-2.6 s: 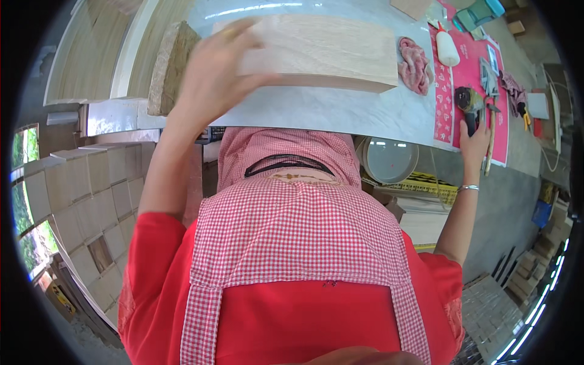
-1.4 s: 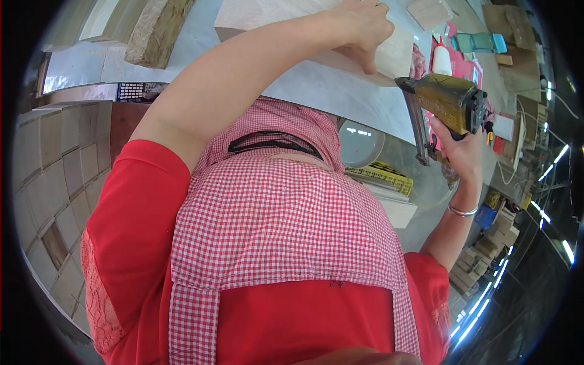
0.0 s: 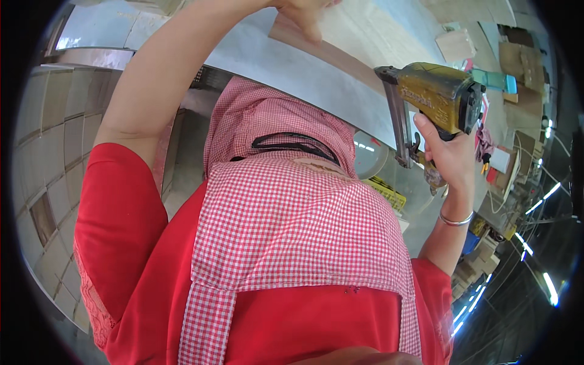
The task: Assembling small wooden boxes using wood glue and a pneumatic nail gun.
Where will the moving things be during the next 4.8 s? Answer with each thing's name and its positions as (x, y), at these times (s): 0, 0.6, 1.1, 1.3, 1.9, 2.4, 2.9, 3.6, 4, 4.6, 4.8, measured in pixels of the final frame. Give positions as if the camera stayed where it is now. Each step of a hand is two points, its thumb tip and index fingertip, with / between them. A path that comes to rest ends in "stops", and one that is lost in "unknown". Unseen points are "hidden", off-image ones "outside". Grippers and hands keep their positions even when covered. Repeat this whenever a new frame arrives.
light wooden box: (351, 38) (355, 45) (353, 43) (364, 46) (372, 59) (373, 60) (387, 60) (388, 85) (387, 89) (385, 89) (382, 86)
yellow pneumatic nail gun: (436, 99) (436, 105) (439, 96) (440, 102) (437, 100) (441, 109) (452, 129) (445, 162) (447, 155) stops
left hand: (316, 34)/outside (320, 36)/(331, 3) (292, 38)/(320, 0) (315, 57)/(343, 18) (345, 68)/(370, 33) (321, 86)/(333, 27) (375, 84)/(371, 72) outside outside outside (346, 3)/outside
right hand: (417, 116)/(423, 113) (415, 118)/(419, 124) (417, 120)/(425, 114) (416, 129)/(424, 121) (418, 122)/(426, 123) (425, 129)/(432, 118) (433, 142)/(442, 135) (431, 174)/(440, 162) (431, 167)/(440, 158) (427, 171)/(435, 160) (430, 166)/(438, 159)

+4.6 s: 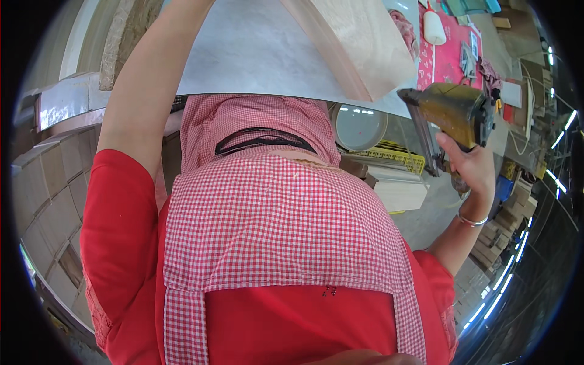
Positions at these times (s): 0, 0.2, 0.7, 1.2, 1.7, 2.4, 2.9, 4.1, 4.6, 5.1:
light wooden box: (354, 41) (347, 38) (329, 40) (336, 41) (350, 42) (373, 45) (384, 35) (385, 55) (392, 78) (402, 74)
yellow pneumatic nail gun: (454, 114) (456, 109) (466, 109) (459, 115) (465, 117) (460, 112) (507, 130) (512, 108) (499, 145) (550, 141)
left hand: outside outside (283, 39)/outside (286, 56)/(289, 5) (323, 70)/(323, 18) (345, 74)/(345, 20) (329, 89)/outside (362, 92)/outside (369, 110)/(364, 12) (358, 89)/(294, 7)
right hand: (435, 133)/(444, 116) (437, 126)/(446, 114) (447, 125)/(454, 120) (438, 133)/(443, 127) (441, 129)/(444, 126) (430, 135)/(439, 121) (452, 134)/(453, 114) (462, 110)/(465, 92) (457, 136)/(464, 113) (521, 125)/(521, 124)

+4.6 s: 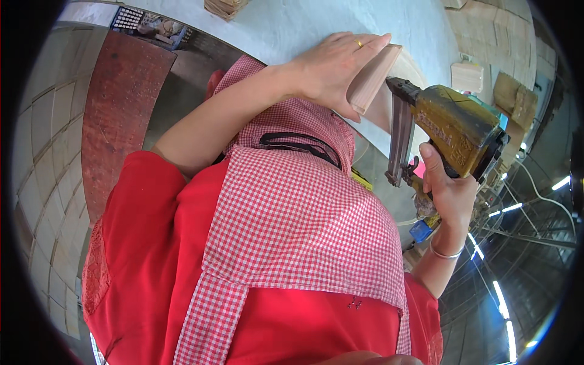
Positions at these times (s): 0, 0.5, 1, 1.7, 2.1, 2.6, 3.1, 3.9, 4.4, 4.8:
light wooden box: (385, 89) (397, 85) (363, 20) (382, 22) hidden hidden hidden hidden hidden hidden
yellow pneumatic nail gun: (454, 132) (497, 175) (444, 160) hidden hidden hidden hidden (457, 173) stops
small wooden end panels: hidden hidden (489, 92) hidden hidden hidden hidden (472, 79) (484, 95) (468, 121)
left hand: (354, 109)/(388, 35) (360, 81)/(339, 7) (273, 60)/(292, 92) (304, 33)/(309, 18) unknown
right hand: (421, 148)/(432, 137) (478, 171)/(479, 172) (429, 171)/(445, 169) (441, 136)/(449, 128) (443, 108)/(443, 101) (454, 106)/(446, 102) (442, 105)/(449, 99) (452, 59)/(464, 80) (468, 82)/(484, 110) (440, 100)/(464, 114)

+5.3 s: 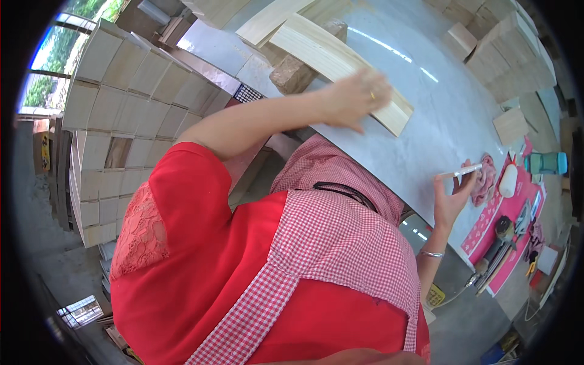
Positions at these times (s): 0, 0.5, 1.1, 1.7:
long wooden side boards: (342, 68) (339, 62) (340, 65) (330, 64)
small wooden end panels: (459, 175) (446, 175) (440, 175) (433, 167)
left hand: (360, 134)/(389, 101) (390, 125)/(394, 113) (399, 132)/(415, 99) (384, 138)/(407, 110)
right hand: (440, 175)/(476, 164) (426, 182)/(462, 162) (422, 183)/(456, 158) (418, 178)/(447, 148)

